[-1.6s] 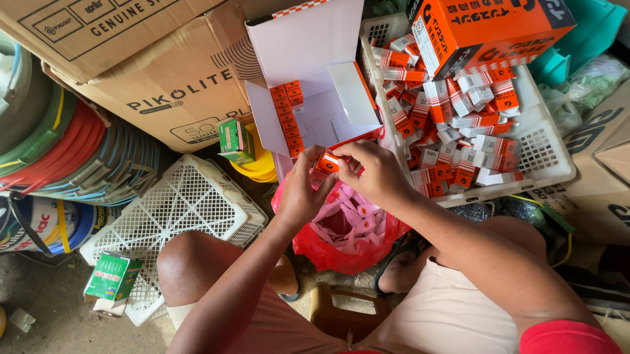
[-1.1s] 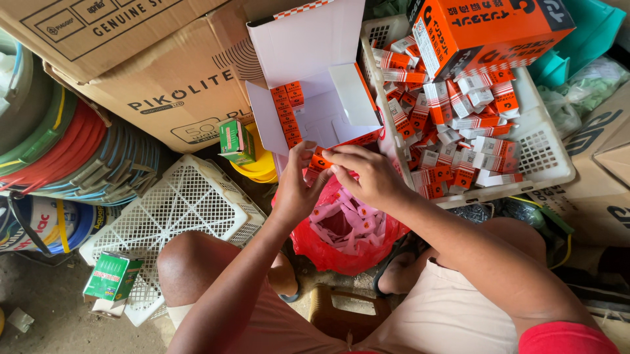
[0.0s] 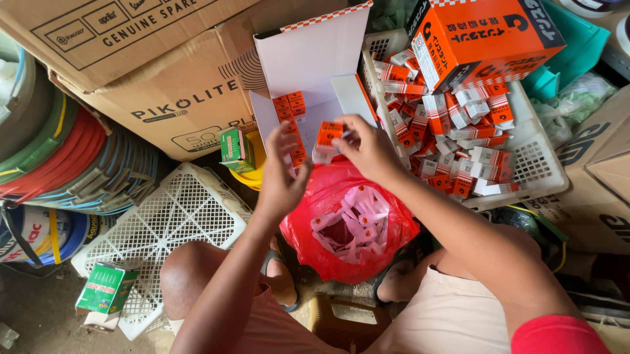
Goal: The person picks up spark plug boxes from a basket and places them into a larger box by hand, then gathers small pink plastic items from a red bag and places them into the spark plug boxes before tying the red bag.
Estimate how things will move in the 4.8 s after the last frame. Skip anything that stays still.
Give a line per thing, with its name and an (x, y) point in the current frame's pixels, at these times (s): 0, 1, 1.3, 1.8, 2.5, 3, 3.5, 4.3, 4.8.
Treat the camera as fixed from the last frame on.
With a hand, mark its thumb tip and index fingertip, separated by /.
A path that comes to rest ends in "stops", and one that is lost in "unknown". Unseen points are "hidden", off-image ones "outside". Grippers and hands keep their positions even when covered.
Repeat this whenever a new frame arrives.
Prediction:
small orange spark plug box: (328, 139) (301, 113) stops
red plastic bag of small items: (348, 222) (348, 222) (348, 222) (348, 222) (337, 213) (329, 200) (336, 203) (330, 223) (345, 248)
left hand: (305, 161)/(288, 124) (281, 145)/(269, 125) (279, 145)/(270, 127) (298, 172)/(288, 162) (303, 195)/(300, 199) (285, 176)/(292, 182) (314, 250)/(293, 186) (318, 220)/(322, 219) (329, 215)/(331, 223)
right hand: (335, 143)/(337, 122) (308, 121)/(311, 109) (310, 123)/(311, 105) (374, 166)/(383, 154) (350, 170)/(357, 177) (321, 231)/(320, 168) (324, 207)/(320, 202) (347, 198)/(339, 182) (408, 230)/(379, 240)

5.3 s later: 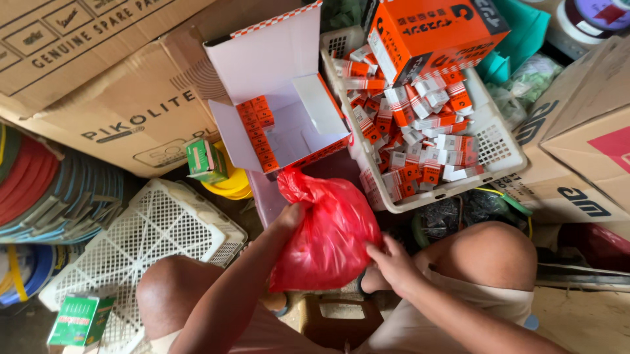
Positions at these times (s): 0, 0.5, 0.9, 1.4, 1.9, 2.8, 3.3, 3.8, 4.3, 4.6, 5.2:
red plastic bag of small items: (325, 233) (319, 208) (320, 192) (311, 187) (321, 188) (309, 183) (306, 173) (308, 169) (318, 172) (315, 171) (314, 149)
left hand: (314, 203)/(317, 204) (307, 184)/(316, 197) (278, 174)/(311, 186) (275, 177)/(304, 183) (323, 232)/(291, 196) (306, 225)/(305, 226) (295, 207)/(265, 209) (253, 187)/(256, 174) (334, 261)/(295, 231) (270, 254)/(263, 244) (317, 276)/(316, 279)
right hand: (364, 243)/(363, 242) (360, 178)/(356, 180) (372, 141)/(371, 145) (338, 118)/(334, 122) (339, 175)/(342, 140) (329, 187)/(317, 173) (337, 149)/(331, 138) (337, 138)/(337, 126) (338, 127)/(333, 123) (338, 130)/(337, 122) (343, 142)/(337, 130)

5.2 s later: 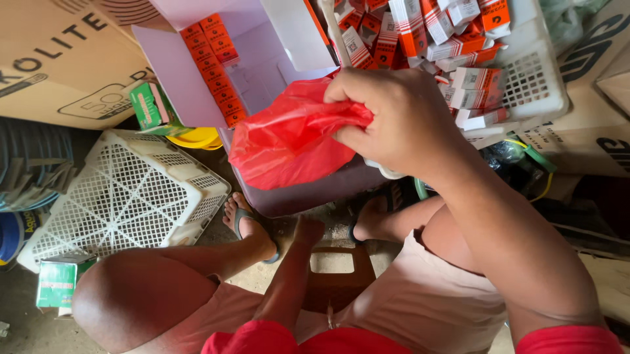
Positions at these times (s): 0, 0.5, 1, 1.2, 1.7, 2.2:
red plastic bag of small items: (298, 136) (302, 126) (313, 137) (313, 146) (322, 150) (321, 160)
left hand: (318, 227)/(317, 231) (336, 237)/(330, 226) (356, 256)/(345, 249) (360, 198)/(354, 203) (361, 218)/(353, 207) (353, 222)/(352, 207)
right hand: (343, 119)/(334, 104) (345, 114)/(337, 99) (352, 96)/(355, 92) (340, 103)/(345, 94) (341, 104)/(345, 98) (335, 118)/(341, 111)

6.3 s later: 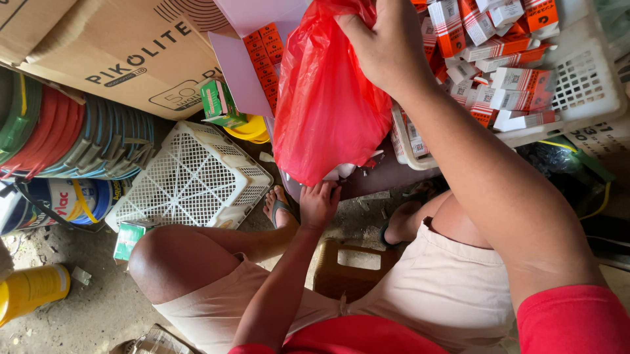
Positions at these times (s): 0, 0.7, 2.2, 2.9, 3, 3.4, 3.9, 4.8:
red plastic bag of small items: (328, 98) (328, 97) (326, 112) (333, 100) (334, 100) (336, 112) (335, 113) (340, 106)
left hand: (338, 185)/(333, 185) (333, 197)/(320, 197) (287, 170)/(289, 166) (298, 164)/(294, 161) (296, 162)/(295, 162) (292, 161)/(291, 163) (318, 186)/(286, 168) (322, 174)/(307, 171)
right hand: (344, 9)/outside (348, 0)/outside (345, 17)/(354, 12) (328, 195)/(286, 171) (329, 181)/(288, 168) (323, 163)/(301, 152) (325, 164)/(304, 151) (329, 147)/(320, 140)

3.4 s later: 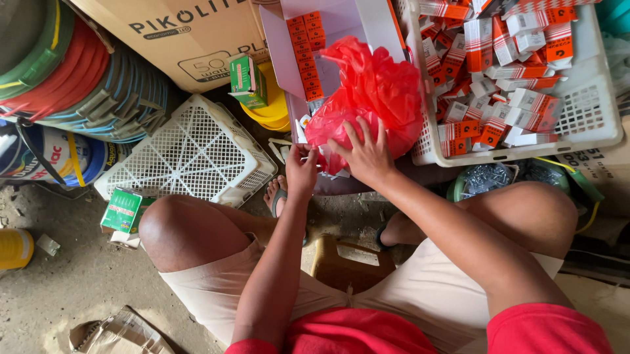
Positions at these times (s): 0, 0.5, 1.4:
left hand: (315, 148)/(313, 150) (336, 176)/(307, 154) (342, 165)/(328, 159)
right hand: (345, 154)/(328, 139) (346, 156)/(330, 138) (353, 140)/(347, 131)

